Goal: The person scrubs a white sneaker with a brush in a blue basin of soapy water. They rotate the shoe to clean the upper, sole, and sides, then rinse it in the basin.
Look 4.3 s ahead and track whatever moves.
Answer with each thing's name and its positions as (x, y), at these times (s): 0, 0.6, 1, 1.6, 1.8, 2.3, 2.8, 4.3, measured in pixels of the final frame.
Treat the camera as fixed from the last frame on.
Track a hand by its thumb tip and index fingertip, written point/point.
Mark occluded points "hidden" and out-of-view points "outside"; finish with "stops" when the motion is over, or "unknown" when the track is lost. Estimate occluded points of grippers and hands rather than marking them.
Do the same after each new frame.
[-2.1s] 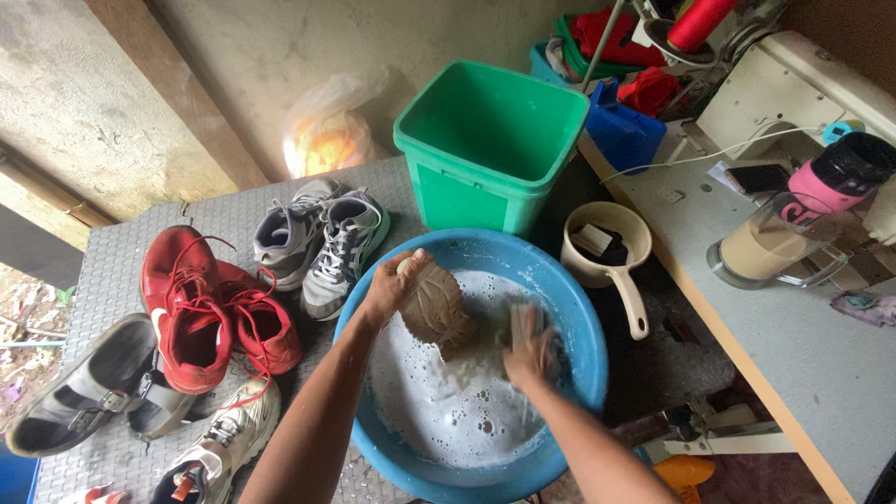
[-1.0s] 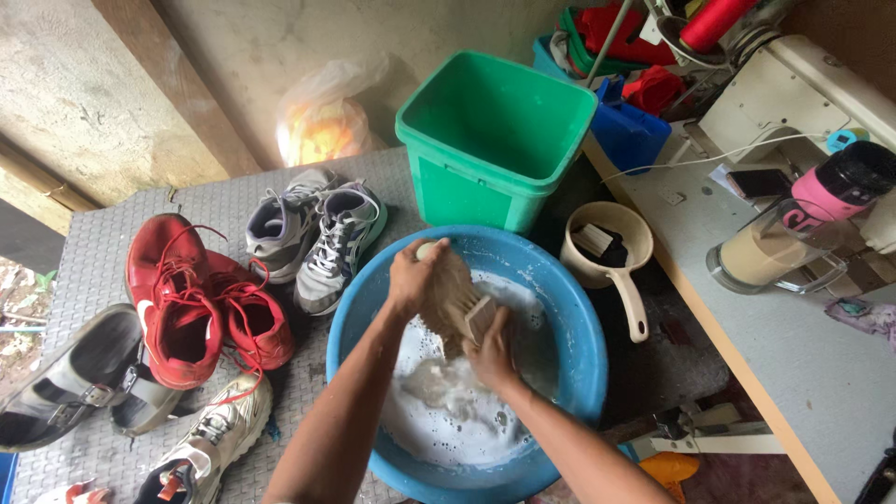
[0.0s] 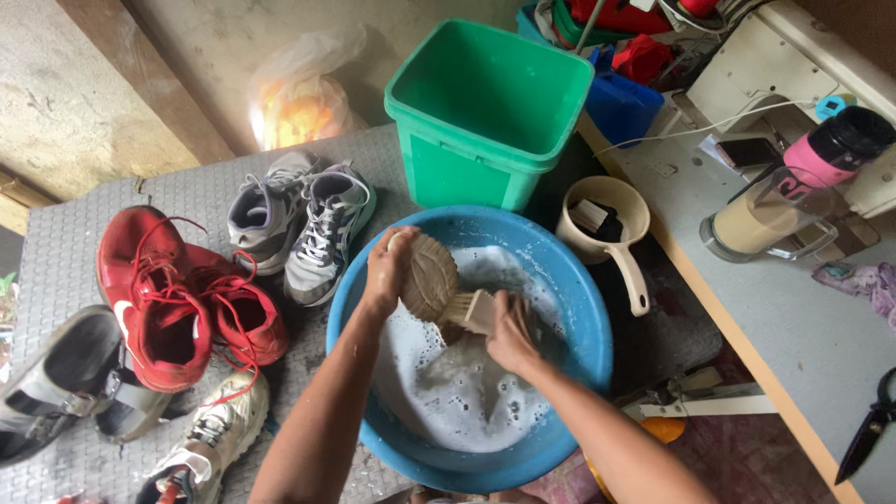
white sneaker: (433, 284) (453, 267) (457, 266) (447, 272) (457, 312) (448, 294) (450, 285) (450, 299)
wooden scrub brush: (473, 312) (474, 315) (488, 272) (471, 318) (440, 247) (456, 266) (531, 310) (516, 313)
left hand: (409, 231)/(417, 233) (429, 231)/(442, 234) (455, 225)/(459, 226) (416, 224)/(437, 230) (423, 229)/(440, 226) (435, 227)/(448, 227) (431, 247)/(432, 234) (420, 307)/(430, 276)
right hand: (497, 335)/(499, 299) (467, 313)/(503, 270) (477, 264)/(522, 222) (463, 344)/(450, 303) (441, 281)/(453, 235) (451, 292)/(463, 249) (518, 335)/(541, 274) (510, 326)/(533, 273)

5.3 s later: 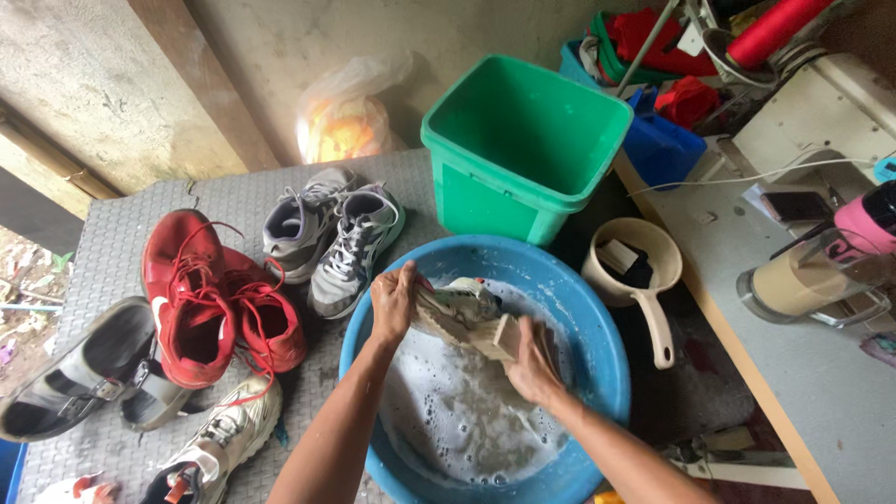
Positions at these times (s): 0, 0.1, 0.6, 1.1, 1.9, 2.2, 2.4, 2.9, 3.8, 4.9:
white sneaker: (459, 314) (443, 320) (436, 320) (440, 302) (451, 309) (471, 311) (468, 345) (474, 332) (468, 309) (483, 320)
wooden scrub brush: (501, 337) (473, 311) (444, 311) (431, 310) (488, 294) (496, 307) (465, 278) (482, 263) (538, 336) (491, 275)
left hand: (411, 259)/(427, 287) (415, 262)/(426, 289) (421, 267)/(422, 296) (405, 265)/(417, 294) (456, 272)/(461, 269) (467, 314)/(484, 269) (488, 312)/(493, 276) (485, 297)/(478, 249) (451, 330)/(437, 253) (484, 323)/(474, 266)
right hand: (498, 352)/(506, 312) (473, 337)/(488, 302) (453, 336)/(466, 306) (443, 339)/(446, 304) (480, 305)/(504, 270) (497, 323)/(512, 286) (474, 297)/(490, 268) (495, 291)/(509, 256) (530, 359)/(568, 318) (498, 291)/(512, 260)

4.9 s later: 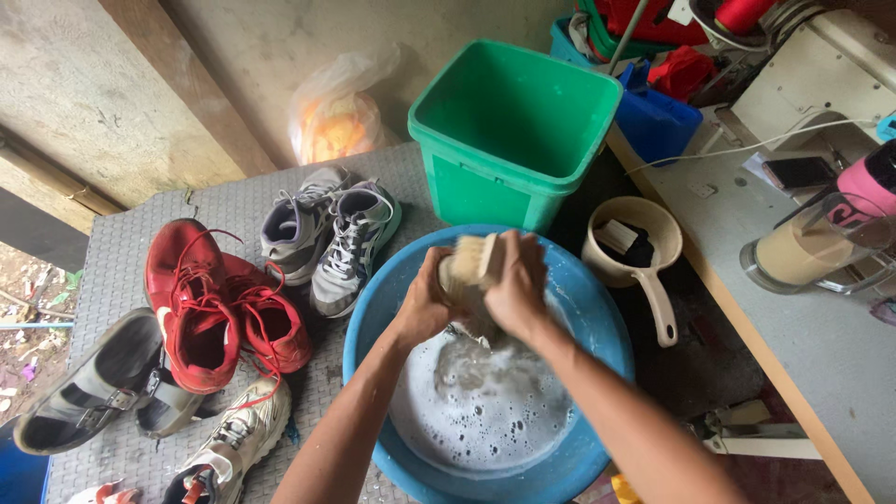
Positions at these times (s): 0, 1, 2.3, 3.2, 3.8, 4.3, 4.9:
white sneaker: (472, 307) (437, 372) (457, 363) (457, 374) (451, 310) (455, 360) (478, 374)
wooden scrub brush: (477, 260) (509, 325) (493, 287) (439, 307) (448, 313) (518, 330) (469, 312)
left hand: (473, 309)/(460, 253) (434, 344)/(397, 317) (455, 298)/(460, 313) (429, 292)/(449, 292) (433, 305)/(435, 300) (447, 307)/(387, 284) (475, 329)/(450, 279)
right hand: (486, 276)/(497, 244) (508, 331)/(541, 290) (491, 285)/(512, 242) (475, 318)/(466, 290) (449, 327)/(464, 263) (528, 351)/(533, 296) (473, 320)/(493, 269)

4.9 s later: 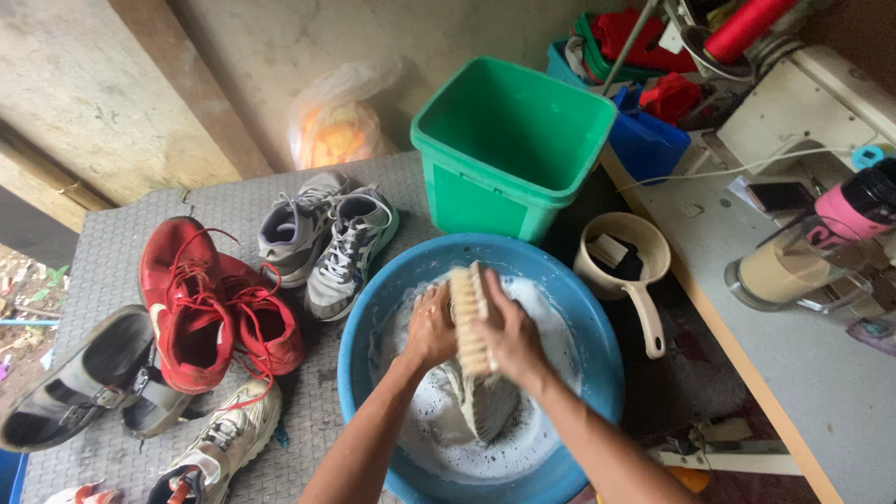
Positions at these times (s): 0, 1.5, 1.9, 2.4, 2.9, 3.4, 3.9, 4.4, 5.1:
white sneaker: (476, 381) (464, 343) (460, 340) (467, 321) (471, 331) (464, 339) (458, 300) (431, 307) (430, 309)
wooden scrub brush: (472, 318) (482, 282) (494, 282) (491, 281) (488, 286) (456, 293) (491, 295) (482, 299) (524, 328)
left hand: (474, 335)/(451, 286) (486, 308)/(479, 275) (476, 314)/(468, 273) (474, 308)/(472, 263) (479, 308)/(479, 264) (482, 306)/(482, 266) (462, 311)/(454, 259) (427, 325)/(407, 269) (424, 348)/(400, 275)
right hand: (476, 326)/(496, 277) (493, 286)/(498, 262) (508, 297)/(511, 268) (505, 285)/(510, 260) (507, 295)/(509, 274) (476, 300)/(481, 277) (482, 309)/(507, 272) (479, 309)/(493, 273) (514, 356)/(536, 316)

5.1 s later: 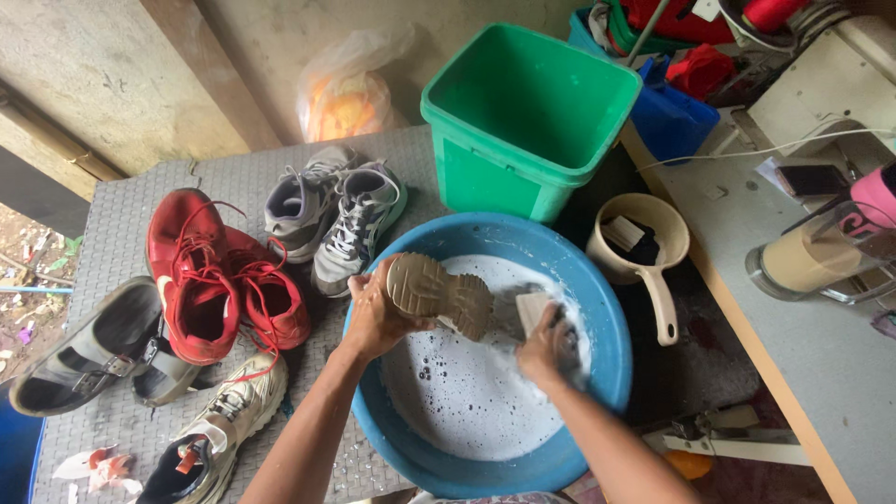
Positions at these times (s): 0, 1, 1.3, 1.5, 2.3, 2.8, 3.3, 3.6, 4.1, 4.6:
white sneaker: (438, 294) (472, 272) (459, 266) (473, 283) (470, 280) (463, 283) (446, 294) (446, 284) (446, 283) (458, 311)
wooden scrub brush: (535, 315) (513, 250) (480, 320) (508, 221) (525, 315) (483, 229) (441, 260) (479, 285) (470, 242) (463, 246)
left hand: (431, 334)/(408, 259) (465, 289)/(454, 233) (465, 239)/(459, 230) (458, 216)/(473, 224) (452, 303)/(455, 221) (452, 312)/(444, 241) (450, 302)/(436, 248) (449, 304)/(428, 245) (468, 288)/(414, 242) (478, 294)/(423, 230)
right hand: (524, 343)/(548, 304) (503, 247)/(537, 227) (470, 321)/(514, 279) (490, 257)/(542, 213) (519, 317)/(554, 279) (469, 253)/(509, 200) (440, 294)/(470, 253) (469, 302)/(491, 262) (464, 269)/(501, 234) (469, 273)/(498, 239)

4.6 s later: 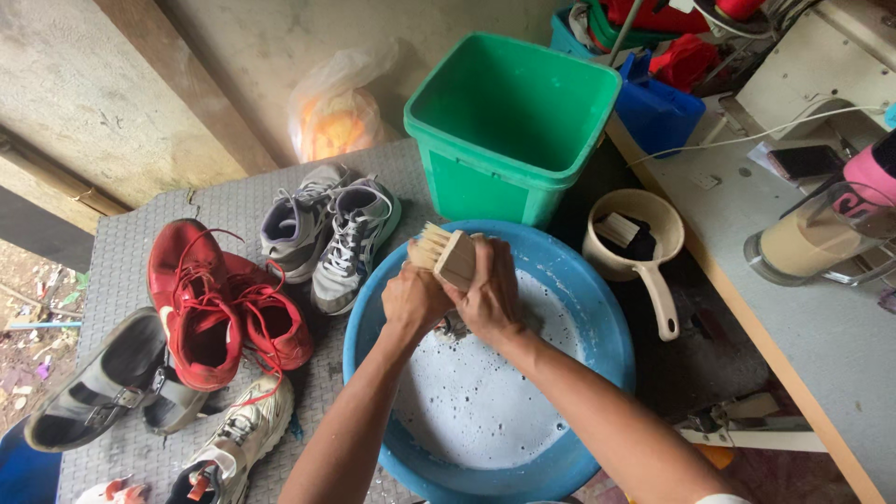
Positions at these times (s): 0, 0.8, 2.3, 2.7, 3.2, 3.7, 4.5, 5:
white sneaker: (445, 319) (454, 320) (452, 297) (440, 287) (441, 303) (427, 303) (462, 277) (457, 274)
wooden scrub brush: (445, 255) (458, 250) (488, 259) (478, 265) (480, 301) (498, 305) (460, 319) (504, 315)
left hand: (464, 301)/(405, 242) (461, 293)/(429, 245) (450, 316)/(422, 254) (441, 306)/(422, 253) (422, 315)/(445, 264) (399, 314)/(413, 261) (438, 317)/(433, 302) (456, 279)/(433, 251)
right hand: (453, 280)/(479, 245) (452, 279)/(483, 244) (487, 251)/(511, 226) (473, 279)/(506, 253) (478, 324)/(492, 276) (503, 318)/(520, 272) (448, 329)/(477, 275) (493, 315)/(524, 274)

